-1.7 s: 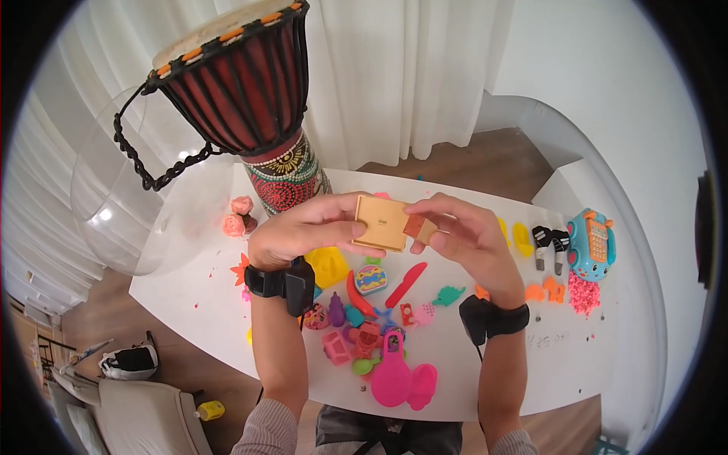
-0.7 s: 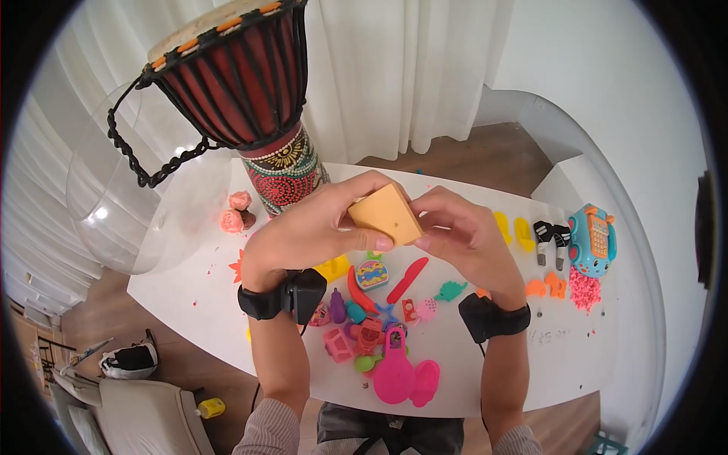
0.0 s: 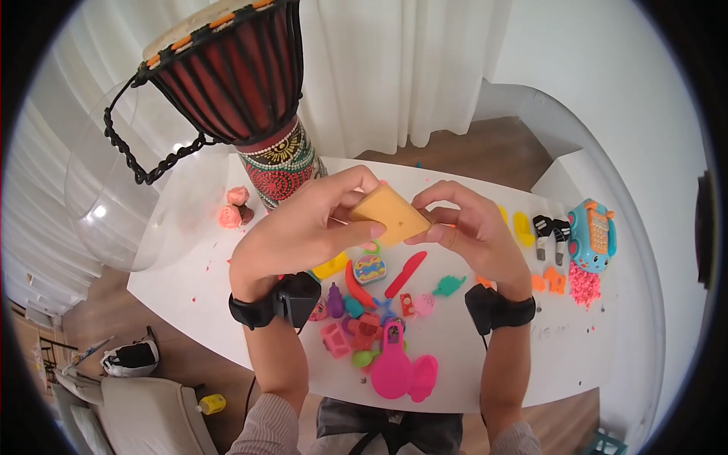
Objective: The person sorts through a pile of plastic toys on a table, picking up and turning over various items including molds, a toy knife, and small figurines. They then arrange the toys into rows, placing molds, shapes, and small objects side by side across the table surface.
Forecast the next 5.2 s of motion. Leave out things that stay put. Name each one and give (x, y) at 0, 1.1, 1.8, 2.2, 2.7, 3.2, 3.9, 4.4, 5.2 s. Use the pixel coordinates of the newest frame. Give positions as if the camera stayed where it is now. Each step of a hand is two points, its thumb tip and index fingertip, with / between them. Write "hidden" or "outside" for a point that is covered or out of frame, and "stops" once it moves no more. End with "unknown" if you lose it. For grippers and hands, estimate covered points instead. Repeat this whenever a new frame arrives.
tan square plastic board: (390, 216) (376, 227) (345, 215) (340, 223) (352, 231) (356, 210) (391, 233) (403, 251) (411, 254)
small brown block: (427, 217) (415, 224) (409, 235) (392, 260) hidden hidden hidden hidden hidden
round teal toy with colorful sticker: (369, 268) (369, 268) (369, 268) (369, 268) (367, 270) (373, 270) (407, 279) (414, 277) (416, 281)
left hand: (383, 233)/(381, 211) (374, 238)/(380, 203) (333, 218)/(348, 195) (329, 216)/(340, 203) (341, 221)/(362, 211) (349, 208)/(357, 185) (385, 237)/(387, 221) (399, 256)/(398, 246) (397, 263)/(396, 257)
right hand: (428, 230)/(416, 205) (428, 229)/(409, 208) (416, 237)/(412, 225) (401, 263)/(392, 248) (388, 283)/(370, 256) (394, 278)/(375, 249) (415, 278)/(412, 248) (422, 287)/(422, 250) (420, 290)/(430, 250)

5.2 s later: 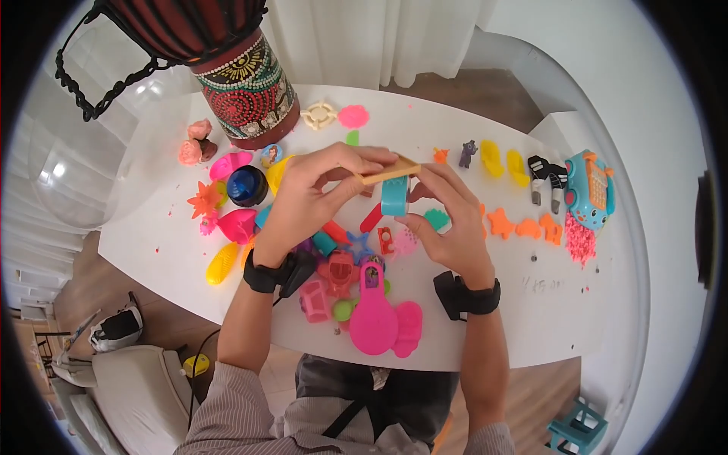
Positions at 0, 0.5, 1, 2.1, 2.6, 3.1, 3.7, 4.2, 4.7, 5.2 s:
tan square plastic board: (389, 172) (387, 171) (380, 176) (396, 185) (370, 166) (359, 149) (369, 161) (374, 167) (384, 181) (396, 184)
round teal toy with colorful sticker: (395, 196) (389, 196) (385, 204) (425, 190) (400, 191) (417, 191) (430, 190) (420, 196) stops
left hand: (371, 183)/(369, 175) (366, 180)/(363, 177) (364, 180)/(366, 174) (385, 208)/(393, 158) (366, 184)/(362, 170) (356, 161)/(351, 131) (366, 173)/(362, 143) (368, 184)/(341, 174) (379, 200)/(352, 190) (380, 209)/(358, 196)
right hand: (401, 220)/(412, 169) (393, 223)/(406, 173) (386, 230)/(397, 167) (401, 203)/(407, 167) (390, 205)/(402, 168) (404, 199)/(415, 170) (414, 199)/(437, 177) (406, 210)/(420, 180) (404, 209)/(405, 183) (402, 204)/(399, 189)

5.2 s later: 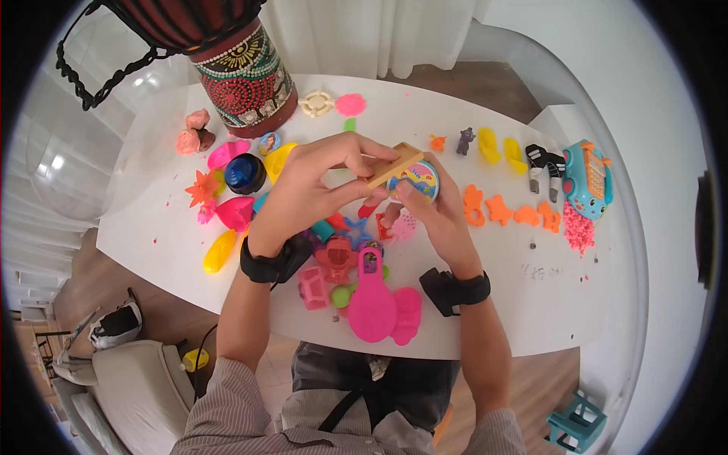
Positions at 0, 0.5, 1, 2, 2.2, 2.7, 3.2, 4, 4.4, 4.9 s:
tan square plastic board: (394, 166) (403, 169) (396, 183) (361, 149) (326, 140) (335, 161) (335, 157) (367, 144) (358, 140) (307, 122)
round teal toy with colorful sticker: (414, 182) (418, 185) (425, 183) (397, 185) (422, 176) (379, 200) (352, 199) stops
small red toy bottle: (383, 226) (383, 226) (383, 226) (383, 226) (383, 226) (383, 226) (379, 225) (379, 185) (390, 177) (369, 210)
left hand: (378, 192)/(356, 177) (383, 197)/(375, 178) (394, 216)/(404, 146) (378, 178)/(371, 130) (344, 156)/(336, 112) (337, 172)/(343, 137) (338, 148)/(337, 132) (352, 149)/(352, 120) (341, 141)/(351, 123) (315, 122)/(314, 105)
right hand: (400, 186)/(397, 171) (398, 184)/(420, 167) (403, 188)/(407, 157) (402, 193)/(398, 171) (415, 184)/(414, 158) (393, 196)/(392, 170) (389, 230)/(386, 210) (391, 192)/(379, 174) (404, 177)/(397, 156) (381, 203)/(371, 190)

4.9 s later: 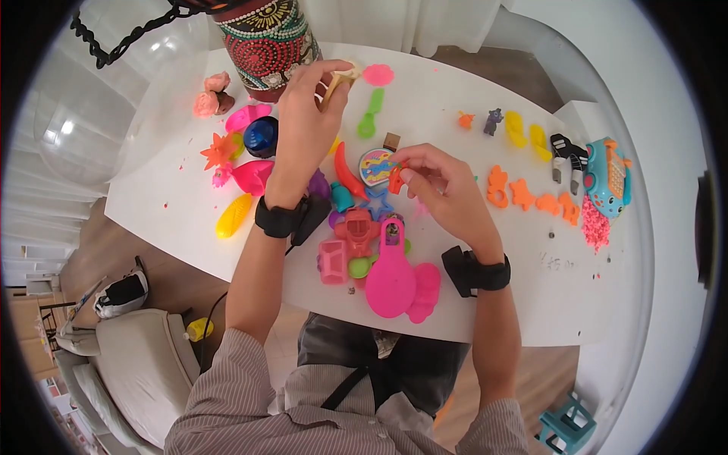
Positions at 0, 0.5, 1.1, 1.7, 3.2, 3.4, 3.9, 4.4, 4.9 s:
tan square plastic board: (337, 85) (364, 93) (416, 150) (420, 154) (358, 103) (342, 94) (331, 110) (338, 121) (341, 127)
small red toy bottle: (397, 179) (396, 173) (423, 134) (420, 140) (398, 201) (397, 195) stops
left hand: (344, 86)/(345, 69) (367, 92)/(358, 78) (394, 142)/(393, 128) (394, 147)/(395, 134) (372, 96)/(361, 84) (358, 93)/(340, 83) (334, 111)/(325, 96) (343, 122)/(338, 106) (363, 134)/(352, 102)
right hand: (410, 173)/(399, 159) (412, 173)/(398, 161) (438, 146)/(438, 127) (434, 157)/(436, 135) (398, 190)/(402, 182) (386, 203)/(392, 187) (366, 256)/(360, 204) (369, 253)/(353, 219) (377, 206)/(376, 186)

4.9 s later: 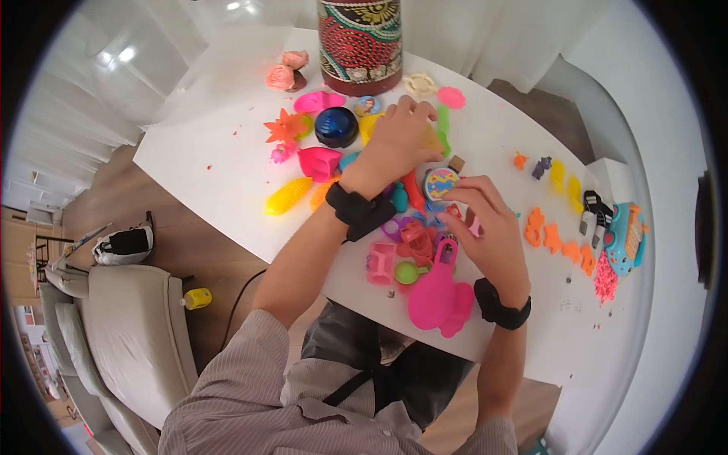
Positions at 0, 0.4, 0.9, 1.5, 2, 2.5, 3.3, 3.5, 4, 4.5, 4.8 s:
yellow rectangular mold: (370, 127) (370, 127) (370, 127) (410, 136) (581, 132) (578, 160) (568, 166) (543, 172) (532, 180) (497, 162) (449, 132)
left hand: (433, 150)/(432, 118) (376, 109)/(379, 96) (378, 114)/(385, 105) (386, 112)/(387, 102) (467, 114)/(466, 100) (480, 180)/(507, 113) (476, 130)/(498, 124) (482, 144)/(498, 143) (472, 130)/(467, 152) (483, 178)/(499, 145) (479, 161)/(495, 119)
right hand: (443, 221)/(448, 202) (450, 213)/(452, 201) (456, 210)/(458, 201) (457, 207)/(460, 194) (471, 192)/(512, 144) (480, 196)/(530, 148) (456, 221)/(487, 174) (467, 214)/(506, 169) (455, 222)/(493, 158) (474, 197)/(519, 153) (487, 189)/(535, 145)

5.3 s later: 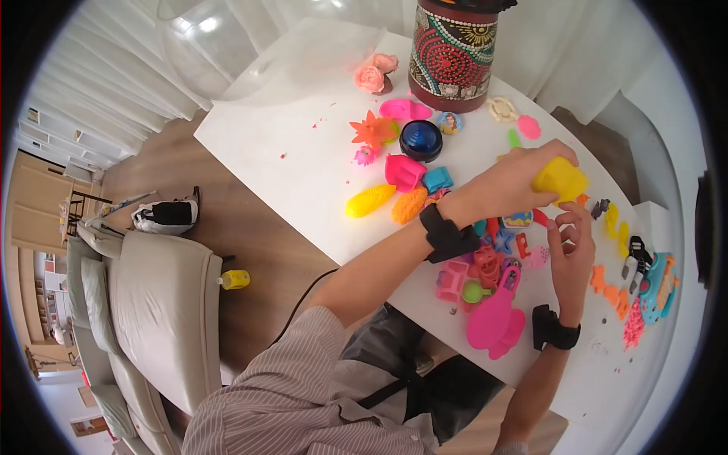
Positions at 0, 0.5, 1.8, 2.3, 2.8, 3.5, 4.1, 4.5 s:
yellow rectangular mold: (560, 181) (429, 54) (410, 63) (475, 96) (502, 131) (503, 131) (514, 155) (514, 154)
purple toy eggplant: (478, 203) (478, 203) (478, 203) (478, 203) (471, 200) (534, 179) (533, 163) (537, 153)
left hand: (557, 196)/(575, 160) (454, 54)/(414, 30) (419, 50)/(370, 28) (481, 90)/(458, 62) (497, 105)/(506, 99) (481, 82)/(504, 103) (497, 95)/(523, 131) (497, 99)/(519, 127)
right hand: (554, 226)/(563, 205) (553, 227)/(558, 217) (576, 221)/(585, 204) (557, 229)/(563, 207) (477, 218)/(482, 197) (525, 193)/(533, 171) (530, 177)/(541, 149) (534, 172)/(546, 144)

